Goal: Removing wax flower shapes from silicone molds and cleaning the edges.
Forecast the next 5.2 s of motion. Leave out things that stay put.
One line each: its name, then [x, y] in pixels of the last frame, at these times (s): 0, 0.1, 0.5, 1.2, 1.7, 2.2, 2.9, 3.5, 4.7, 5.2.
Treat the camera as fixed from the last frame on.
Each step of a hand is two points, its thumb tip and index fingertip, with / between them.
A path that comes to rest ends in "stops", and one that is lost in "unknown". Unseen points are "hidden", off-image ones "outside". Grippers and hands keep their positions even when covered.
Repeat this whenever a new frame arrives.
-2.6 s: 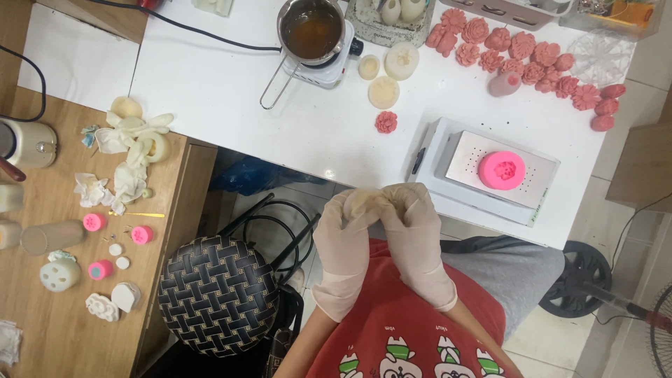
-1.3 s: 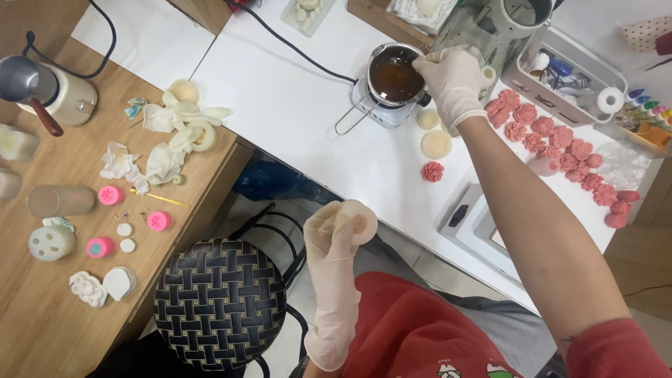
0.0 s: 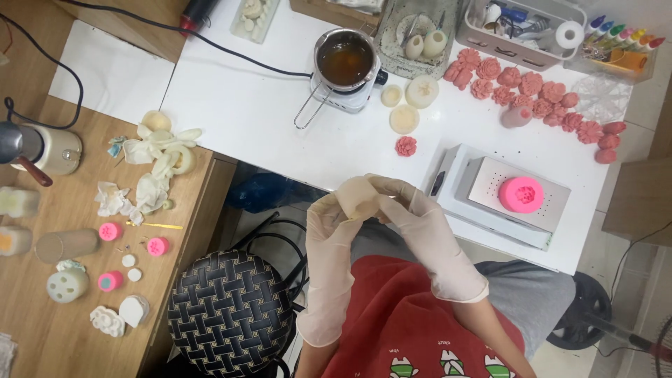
small translucent white silicone mold: [357, 197] [357, 197] [357, 201] [338, 212] [376, 201] [413, 179] [349, 91] [376, 83] [384, 72] [382, 68]
left hand: [359, 213]/[352, 196] [357, 213]/[347, 196] [342, 212]/[352, 192] [328, 205]/[338, 193] [369, 189]/[368, 178] [403, 172]/[408, 171] [337, 89]/[346, 84] [370, 85]/[364, 79] [371, 67]/[365, 62] [371, 67]/[370, 62]
right hand: [384, 198]/[372, 182] [388, 194]/[372, 182] [421, 199]/[402, 188] [419, 176]/[407, 180] [455, 164]/[447, 167] [496, 140]/[489, 142] [367, 81]/[356, 93] [380, 87]/[384, 83] [383, 84]/[387, 79] [382, 78]/[386, 74]

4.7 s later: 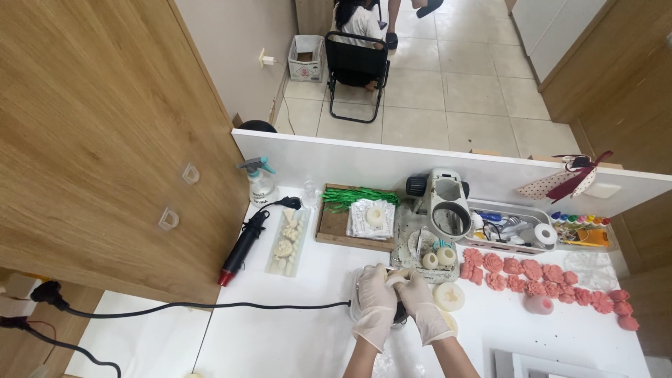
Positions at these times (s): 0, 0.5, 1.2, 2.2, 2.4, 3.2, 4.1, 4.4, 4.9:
small translucent white silicone mold: [397, 278] [394, 275] [398, 275] outside outside [436, 361] [394, 326] stops
left hand: [390, 282]/[383, 278] [387, 279]/[384, 274] [389, 278]/[384, 277] outside/[483, 371] outside outside outside outside outside
right hand: [394, 283]/[396, 278] [394, 281]/[396, 276] [396, 276]/[397, 272] [497, 376]/[483, 373] outside [452, 370]/[446, 366] [402, 333]/[407, 333] [400, 345]/[401, 333] [428, 358]/[428, 349]

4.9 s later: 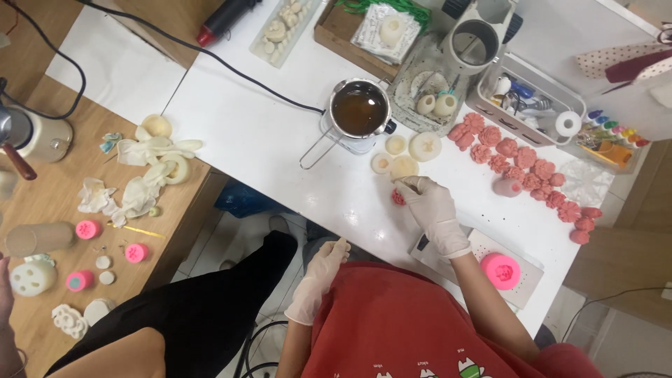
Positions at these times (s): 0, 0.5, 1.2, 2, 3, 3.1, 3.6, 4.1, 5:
pink wax flower: [398, 196] [398, 196] [398, 196] [398, 196] [398, 196] [398, 196] [398, 196] [399, 201] [409, 206]
translucent mold with pink wax: [507, 187] [509, 189] [511, 189] [571, 242] [555, 215] [556, 215] [553, 213] stops
left hand: [343, 241]/[349, 251] [349, 246]/[353, 255] [362, 243]/[364, 253] [372, 248]/[373, 257] [379, 243]/[379, 252] [378, 243]/[376, 252] [378, 238]/[374, 246] [380, 230]/[375, 240] [355, 214]/[356, 224]
right hand: [399, 185]/[404, 182] [512, 197]/[533, 182] [498, 199]/[517, 180] [556, 243]/[579, 238] [538, 220]/[566, 208] [542, 219]/[573, 209] [551, 199]/[569, 189] [396, 222]/[407, 196] [394, 204]/[415, 197]

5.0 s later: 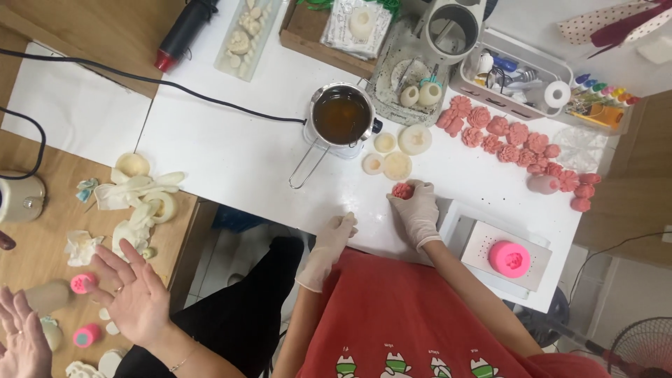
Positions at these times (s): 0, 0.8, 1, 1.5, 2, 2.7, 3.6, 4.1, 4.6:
pink wax flower: [402, 191] [388, 206] [389, 204] [393, 206] [392, 208] [398, 216] [396, 205] [393, 197] [392, 194]
left hand: [350, 217]/[352, 224] [379, 191]/[395, 189] [380, 191]/[394, 192] [384, 194]/[397, 191] [387, 196]/[400, 192] [388, 197]/[405, 199] [384, 189]/[398, 190] [396, 196]/[400, 183] [392, 194]/[398, 178]
right hand: [388, 196]/[407, 185] [404, 218]/[406, 195] [401, 216]/[405, 195] [400, 218]/[402, 203] [407, 208]/[407, 200] [415, 216]/[417, 206] [417, 198]/[418, 192] [411, 210]/[410, 190] [412, 208]/[409, 191]

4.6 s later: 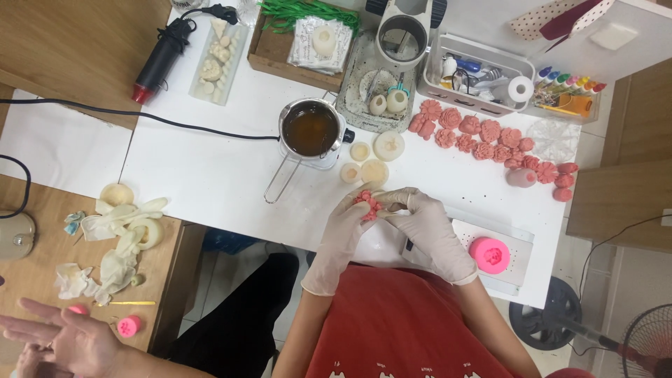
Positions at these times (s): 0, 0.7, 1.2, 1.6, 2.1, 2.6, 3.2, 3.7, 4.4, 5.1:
pink wax flower: [366, 205] [371, 205] [380, 211] [376, 213] [371, 216] [358, 220] [355, 222] [365, 243] [373, 251] [372, 253]
left hand: [363, 205]/[369, 188] [363, 203]/[369, 189] [371, 203]/[383, 193] [367, 203]/[376, 196] [361, 204]/[371, 196] [350, 211]/[357, 201] [343, 212]/[356, 202] [344, 223]/[366, 221] outside [338, 244]/[348, 245]
right hand: [381, 216]/[377, 199] [389, 213]/[390, 208] [394, 217]/[391, 208] [393, 216]/[389, 208] [381, 218]/[382, 208] [367, 217]/[370, 211] [372, 209]/[372, 202] [366, 263]/[357, 222] [380, 240]/[366, 226] [375, 265]/[364, 237]

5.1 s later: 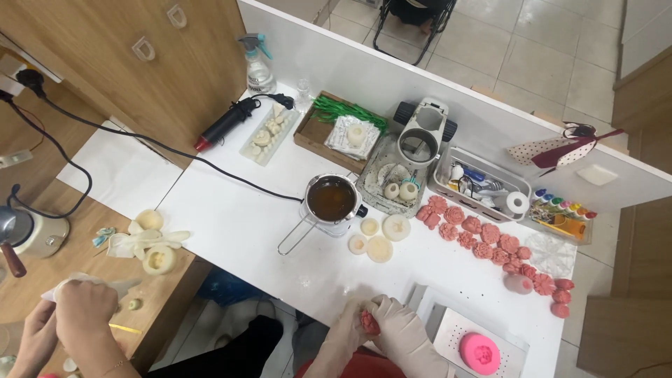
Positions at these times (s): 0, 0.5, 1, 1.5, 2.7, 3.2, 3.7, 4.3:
pink wax flower: [369, 322] [396, 294] [397, 187] [386, 175] stops
left hand: [337, 308]/[346, 312] [348, 303]/[366, 308] [324, 315]/[340, 322] [164, 345]/[156, 333] [145, 297]/[151, 302] unknown
right hand: [370, 334]/[364, 303] [398, 302]/[391, 275] [396, 201]/[397, 185] [381, 182]/[389, 168] [255, 133]/[261, 138] [375, 242]/[368, 240] [389, 347]/[392, 334] outside/[489, 336]

